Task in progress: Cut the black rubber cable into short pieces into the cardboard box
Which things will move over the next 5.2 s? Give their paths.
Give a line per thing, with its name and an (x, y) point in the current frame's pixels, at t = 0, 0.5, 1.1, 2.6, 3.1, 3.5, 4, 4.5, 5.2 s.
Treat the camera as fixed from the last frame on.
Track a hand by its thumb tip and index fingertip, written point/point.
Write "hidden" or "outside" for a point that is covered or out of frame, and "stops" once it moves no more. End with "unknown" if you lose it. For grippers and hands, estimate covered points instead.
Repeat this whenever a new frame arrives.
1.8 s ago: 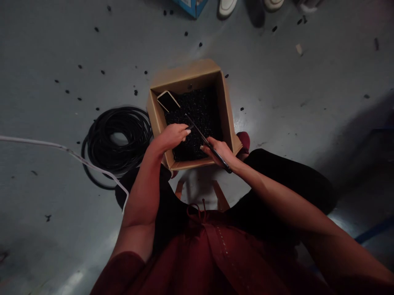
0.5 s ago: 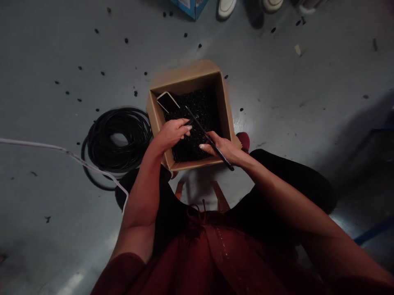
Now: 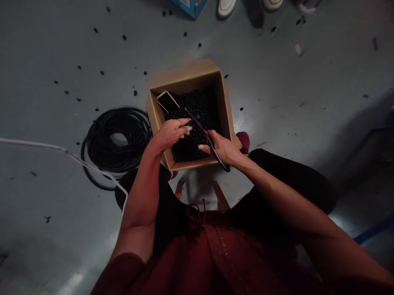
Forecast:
black-handled scissors: (208, 138) (208, 142) (205, 154) (208, 137) (208, 139) (210, 138) (208, 143) (206, 149) (209, 138)
black rubber cable: (189, 122) (191, 129) (189, 137) (190, 118) (188, 120) (191, 120) (189, 127) (189, 133) (189, 120)
left hand: (189, 128)/(194, 125) (191, 134)/(194, 138) (191, 143)/(185, 145) (189, 123)/(192, 118) (188, 125)/(192, 120) (191, 125)/(194, 121) (189, 133)/(186, 140) (188, 137)/(185, 143) (188, 125)/(189, 131)
right hand: (200, 147)/(204, 139) (199, 147)/(202, 144) (197, 156)/(202, 159) (197, 145)/(201, 136) (197, 147)/(200, 138) (201, 142)/(203, 140) (201, 147)/(204, 149) (197, 150)/(203, 154) (199, 142)/(200, 139)

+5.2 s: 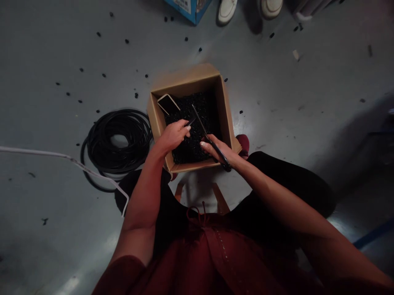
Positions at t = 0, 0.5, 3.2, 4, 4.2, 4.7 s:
black-handled scissors: (210, 141) (209, 142) (205, 157) (209, 141) stops
black rubber cable: (190, 123) (190, 125) (193, 134) (191, 123) stops
left hand: (189, 127)/(190, 133) (189, 129)/(193, 133) (191, 136)/(193, 138) (189, 126)/(193, 123) stops
right hand: (200, 144)/(201, 141) (198, 148)/(199, 142) (198, 154)/(199, 159) (198, 147)/(199, 140) stops

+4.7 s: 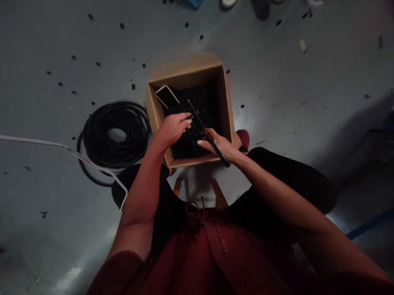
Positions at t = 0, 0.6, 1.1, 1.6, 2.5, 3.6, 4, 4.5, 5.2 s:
black-handled scissors: (209, 136) (209, 137) (211, 134) (206, 145) (209, 138) (209, 137) (209, 136) (207, 142) (204, 149)
black rubber cable: (190, 117) (192, 121) (193, 121) (189, 133) (189, 114) (192, 121) (192, 122) (190, 131) (188, 129)
left hand: (189, 121)/(193, 118) (191, 124)/(196, 124) (193, 126)/(194, 128) (187, 137)/(185, 141) (186, 118)/(189, 122) (190, 125)/(193, 124) (190, 126)/(193, 125) (189, 135)/(187, 140) (186, 132)/(185, 135)
right hand: (197, 143)/(200, 134) (198, 141)/(199, 137) (202, 137)/(205, 138) (198, 145)/(202, 149) (203, 131)/(200, 139) (200, 138)/(198, 137) (200, 139)/(200, 141) unknown

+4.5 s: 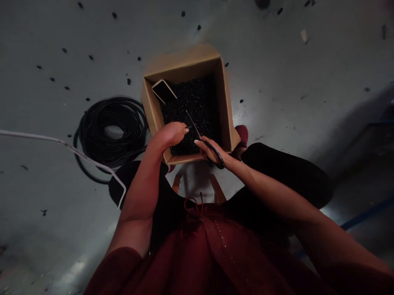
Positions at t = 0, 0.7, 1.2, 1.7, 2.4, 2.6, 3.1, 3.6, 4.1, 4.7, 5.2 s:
black-handled scissors: (205, 138) (202, 145) (205, 135) (205, 133) (207, 134) (209, 131) (207, 137) (208, 133) (209, 133) (206, 139) (204, 143)
black rubber cable: (188, 127) (185, 125) (184, 112) (186, 115) (189, 118) (191, 117) (185, 122) (186, 115) (188, 116) (187, 120) (185, 129)
left hand: (186, 131)/(185, 136) (183, 128)/(183, 131) (184, 117)/(187, 115) (186, 119)/(189, 119) (189, 122)/(191, 127) (190, 123)/(193, 126) (181, 128)/(180, 134) (182, 121)/(182, 129) (185, 121)/(184, 129) (184, 126)/(182, 133) (182, 132)/(184, 133)

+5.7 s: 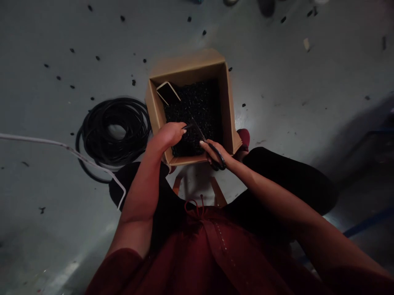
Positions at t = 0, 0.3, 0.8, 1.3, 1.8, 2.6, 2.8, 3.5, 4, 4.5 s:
black-handled scissors: (207, 144) (210, 134) (209, 136) (208, 139) (205, 148) (212, 133) (209, 134) (209, 137) (208, 141) (207, 143)
black rubber cable: (187, 126) (188, 114) (191, 120) (192, 125) (189, 133) (188, 114) (190, 114) (192, 120) (192, 124) hidden
left hand: (184, 129)/(187, 129) (185, 119)/(185, 127) (190, 124)/(191, 131) (190, 129)/(187, 137) (189, 137)/(186, 140) (186, 119)/(189, 112) (189, 119)/(192, 116) (191, 124)/(194, 128) (190, 129)/(189, 136) unknown
right hand: (200, 142)/(204, 149) (202, 134)/(201, 136) (201, 138)/(199, 137) (200, 140)/(204, 146) (197, 148)/(203, 154) (202, 133)/(202, 134) (201, 138)/(200, 134) (200, 141)/(200, 138) (199, 142)/(204, 146) (198, 142)/(203, 150)

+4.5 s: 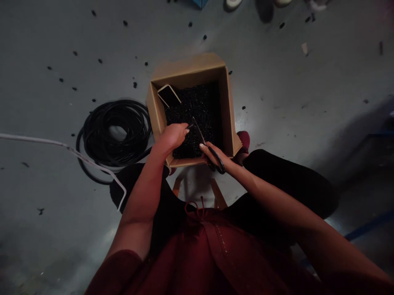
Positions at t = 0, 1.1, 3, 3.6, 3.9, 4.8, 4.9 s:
black-handled scissors: (207, 146) (209, 140) (210, 158) (217, 188) (218, 195) stops
black rubber cable: hidden (192, 122) (189, 138) (178, 164) (196, 180) (203, 184) (204, 187)
right hand: (198, 145)/(203, 152) (199, 146)/(200, 139) (201, 157)/(207, 164) (211, 194)/(213, 190) (212, 203)/(213, 191) (209, 202)/(214, 186) (209, 202)/(214, 186)

